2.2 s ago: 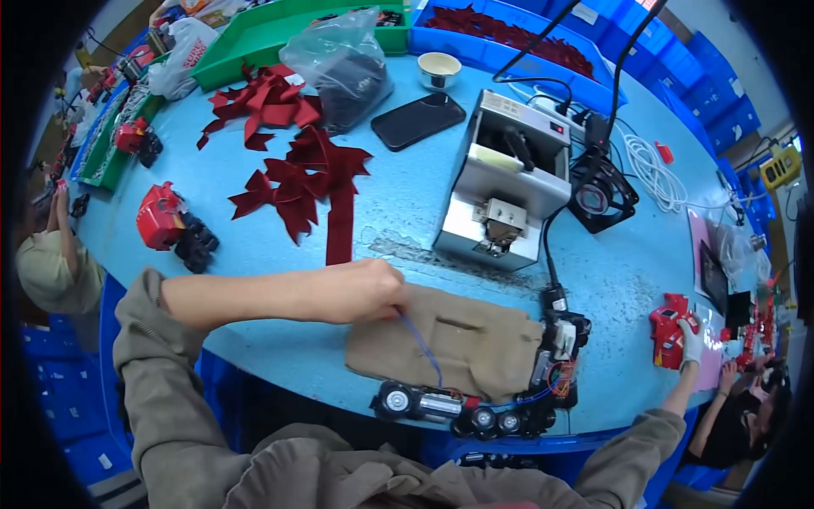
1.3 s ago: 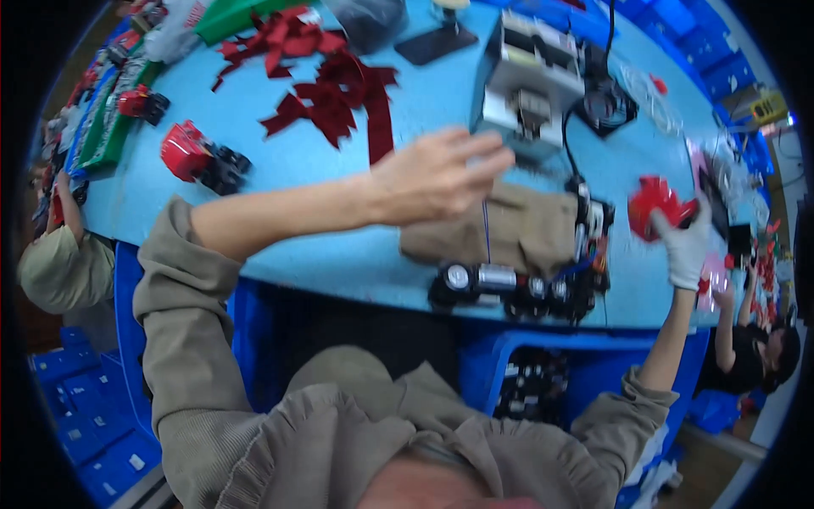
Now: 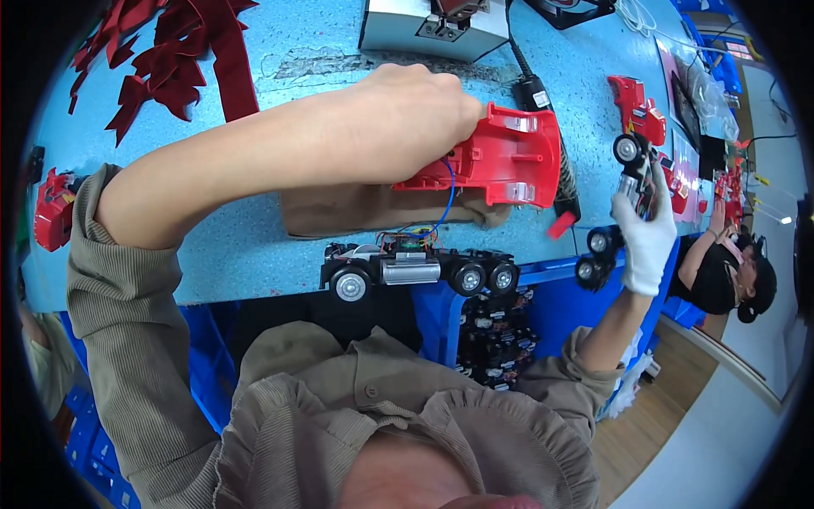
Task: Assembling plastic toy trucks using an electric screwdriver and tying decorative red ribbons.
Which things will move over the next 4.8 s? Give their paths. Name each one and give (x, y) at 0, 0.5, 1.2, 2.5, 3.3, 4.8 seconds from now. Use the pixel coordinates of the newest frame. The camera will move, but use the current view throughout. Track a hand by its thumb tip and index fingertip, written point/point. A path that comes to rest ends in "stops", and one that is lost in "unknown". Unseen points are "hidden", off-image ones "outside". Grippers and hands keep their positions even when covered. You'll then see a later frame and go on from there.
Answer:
red toy truck cab shell: (499, 158) (509, 159) (515, 162) (516, 164) (521, 155) (477, 161)
black wheeled toy truck chassis: (623, 204) (601, 219) stops
black electric screwdriver: (555, 159) (554, 134) (722, 85) (731, 197) (648, 248) (684, 170)
left hand: (418, 138)/(421, 136) (429, 152)/(433, 145) (441, 159)/(444, 143) (454, 153)/(462, 134) (468, 147)/(465, 134) (415, 180)/(447, 114)
right hand: (617, 189)/(650, 165) (544, 155)/(574, 130) unknown

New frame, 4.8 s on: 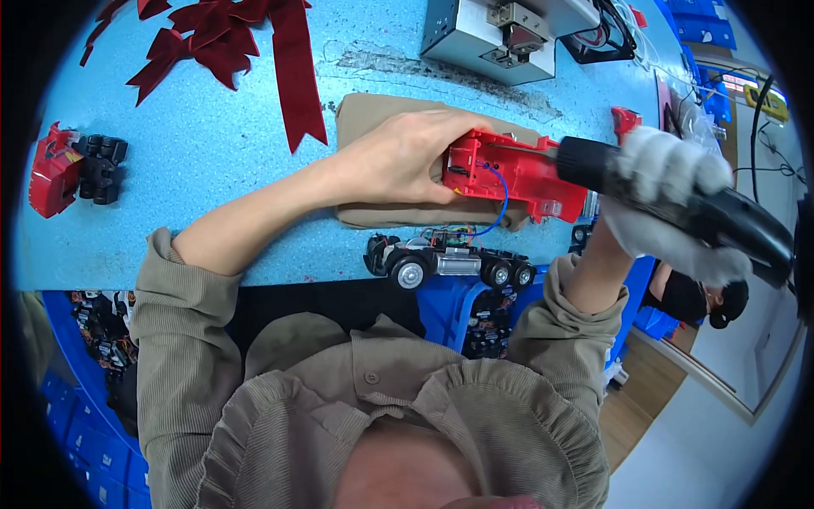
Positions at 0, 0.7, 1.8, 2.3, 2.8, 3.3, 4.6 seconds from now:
red toy truck cab shell: (511, 176) (492, 163) (483, 177) (165, 184) (113, 126) hidden hidden
black wheeled toy truck chassis: (450, 261) (450, 261) (442, 261) (227, 240) (157, 190) (67, 179) (60, 129)
black wheeled toy truck chassis: (584, 232) (584, 232) (584, 232) (584, 232) (584, 232) (584, 232) (600, 242)
black electric screwdriver: (674, 204) (655, 192) (548, 179) stops
left hand: (454, 185)/(492, 133) (456, 188)/(488, 129) (407, 205)/(458, 158) (204, 254)/(235, 220) (140, 169)/(166, 126) (54, 176)/(68, 140) (545, 291)/(536, 269)
right hand: (737, 299)/(705, 194) (672, 271)/(640, 150) (486, 281)/(501, 266) (261, 299)/(231, 300) (252, 284)/(227, 276) (252, 288)/(235, 279) (562, 336)/(611, 289)

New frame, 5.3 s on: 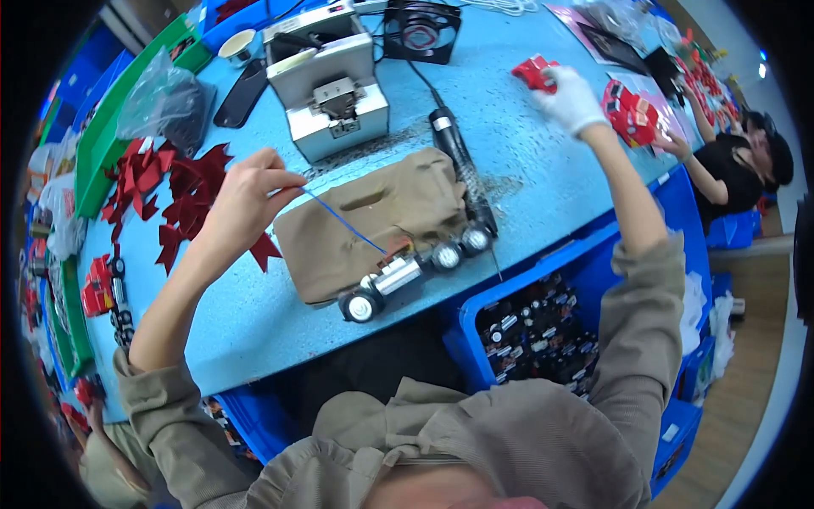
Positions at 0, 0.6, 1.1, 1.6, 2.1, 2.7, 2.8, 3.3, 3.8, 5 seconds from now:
red toy truck cab shell: (537, 75) (537, 91) (394, 198) (421, 190) (427, 189) (429, 184) (427, 186) (429, 180) (428, 174) (392, 205)
black wheeled toy truck chassis: (410, 271) (385, 281) (397, 287) stops
black electric screwdriver: (463, 172) (463, 172) (463, 172) (473, 150) (512, 37) (297, 87) (361, 79) (413, 177) (333, 212) (391, 118)
left hand: (286, 201)/(289, 188) (306, 186)/(309, 164) (352, 208)/(354, 191) (379, 221)/(379, 201) (383, 232)/(394, 208) (388, 230)/(396, 203) (389, 223)/(397, 199) (391, 218)/(400, 192) (389, 221)/(402, 194) (372, 244)/(365, 185)
right hand: (528, 98)/(536, 77) (522, 81)/(546, 48) (433, 220)/(419, 131) (469, 153)/(475, 135) outside (334, 17)/(350, 39) (419, 1)/(417, 32) (496, 142)/(472, 111) (401, 191)/(377, 153) (480, 24)/(433, 32)

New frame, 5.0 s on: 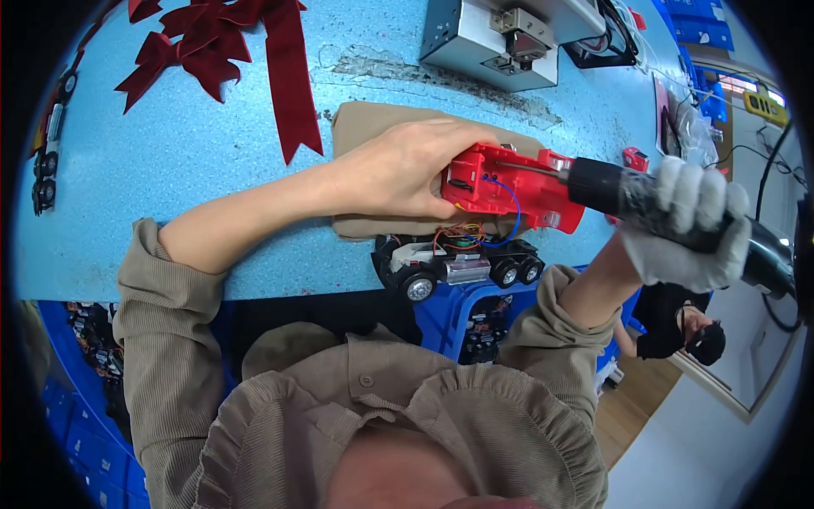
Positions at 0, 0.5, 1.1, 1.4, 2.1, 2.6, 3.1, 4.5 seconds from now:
red toy truck cab shell: (511, 186) (511, 187) (500, 172) (524, 176) (521, 215) (97, 266) (66, 162) hidden
black wheeled toy truck chassis: (459, 265) (459, 265) (459, 265) (459, 265) (452, 267) (189, 321) (111, 226) hidden
red toy truck cab shell: (631, 215) (631, 215) (631, 215) (631, 215) (631, 215) (631, 215) (631, 215) (650, 203)
black electric screwdriver: (680, 219) (658, 215) (661, 219) (730, 246) (568, 185) stops
left hand: (453, 202)/(499, 144) (455, 202)/(497, 144) (463, 195)/(501, 138) (463, 192)/(500, 132) (469, 241)/(526, 166) (128, 311)/(131, 277) (93, 202)/(105, 161) (283, 124)/(337, 95)
right hand: (746, 236)/(740, 217) (706, 223)/(694, 199) (669, 189)/(657, 173) (722, 208)/(727, 200) (484, 254)/(516, 233) (232, 302)/(216, 309) (135, 254)/(121, 240) (636, 214)/(641, 203)

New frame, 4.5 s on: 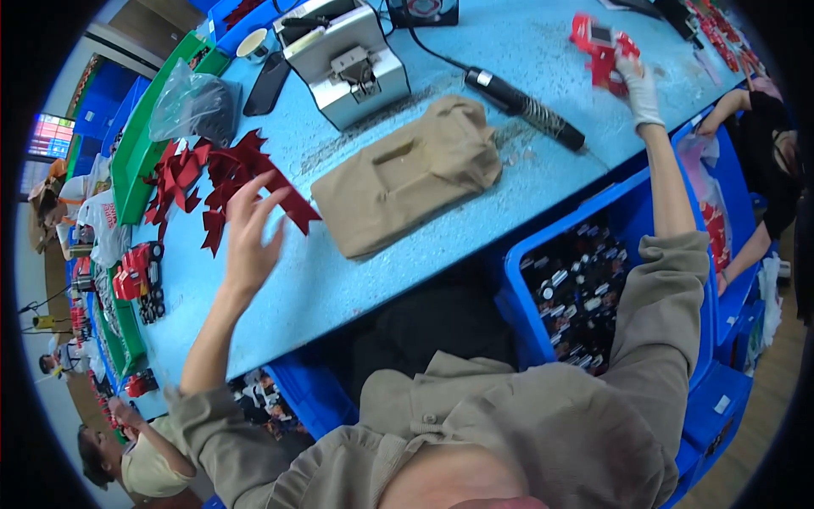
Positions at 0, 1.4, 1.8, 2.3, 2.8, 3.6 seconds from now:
red toy truck cab shell: (600, 41) (405, 147) (405, 147) (405, 147) (410, 139) (443, 136)
black wheeled toy truck chassis: hidden (609, 275) (571, 260) (450, 213) (444, 223) (444, 223)
black electric screwdriver: (524, 108) (524, 108) (524, 108) (524, 108) (510, 86) outside
left hand: (273, 227)/(276, 197) outside (474, 311)/(494, 279) (323, 149)/(325, 137) (382, 139)/(384, 127) (400, 176)/(409, 158)
right hand: (600, 63)/(603, 50) (623, 268)/(604, 258) (628, 268)/(552, 238) (503, 227)/(470, 217) (512, 102)/(519, 83) outside

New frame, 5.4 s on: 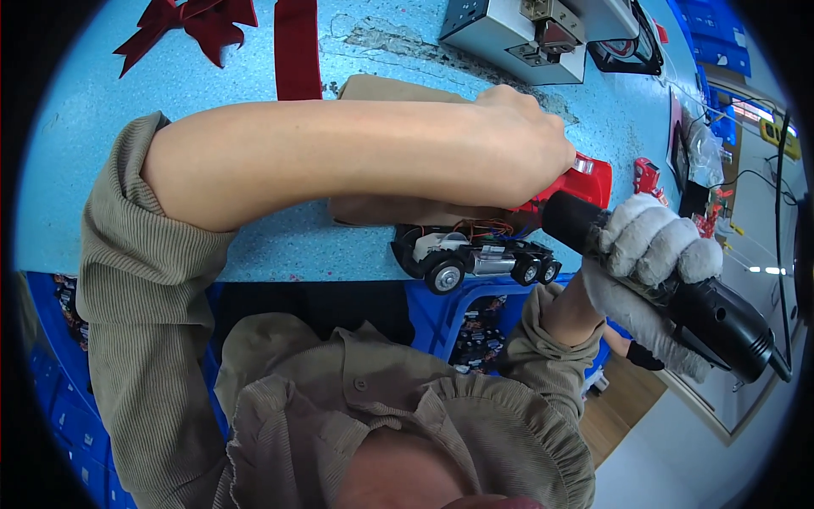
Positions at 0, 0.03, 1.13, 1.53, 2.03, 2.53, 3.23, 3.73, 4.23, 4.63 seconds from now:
red toy truck cab shell: (572, 185) (573, 185) (534, 184) (529, 185) (522, 177) (548, 196) outside hidden hidden hidden
black wheeled toy truck chassis: (476, 257) (476, 257) (476, 257) (476, 257) (476, 257) (476, 257) (298, 338) (79, 213) (35, 233) (35, 233)
red toy truck cab shell: (647, 179) (647, 179) (647, 179) (647, 179) (647, 179) (647, 179) (647, 179) (647, 179) (646, 182) (643, 154)
black electric screwdriver: (661, 280) (661, 281) (728, 188) (687, 217) (703, 256) (666, 149) (568, 164) stops
left hand: (508, 177)/(520, 158) (508, 177)/(520, 158) (476, 200)/(515, 134) (474, 200)/(514, 136) (491, 198)/(527, 135) (494, 202)/(522, 139) (236, 302)/(282, 274) (53, 177)/(70, 135) (152, 203)/(175, 175) (387, 231)/(434, 169)
right hand: (658, 356)/(691, 280) (656, 350)/(693, 279) (790, 285)/(769, 182) (722, 327)/(706, 205) (690, 351)/(688, 201) (649, 153)/(645, 155) (365, 308)/(360, 321) (378, 281)/(374, 288) (647, 201)/(667, 206) (654, 205)/(641, 176)

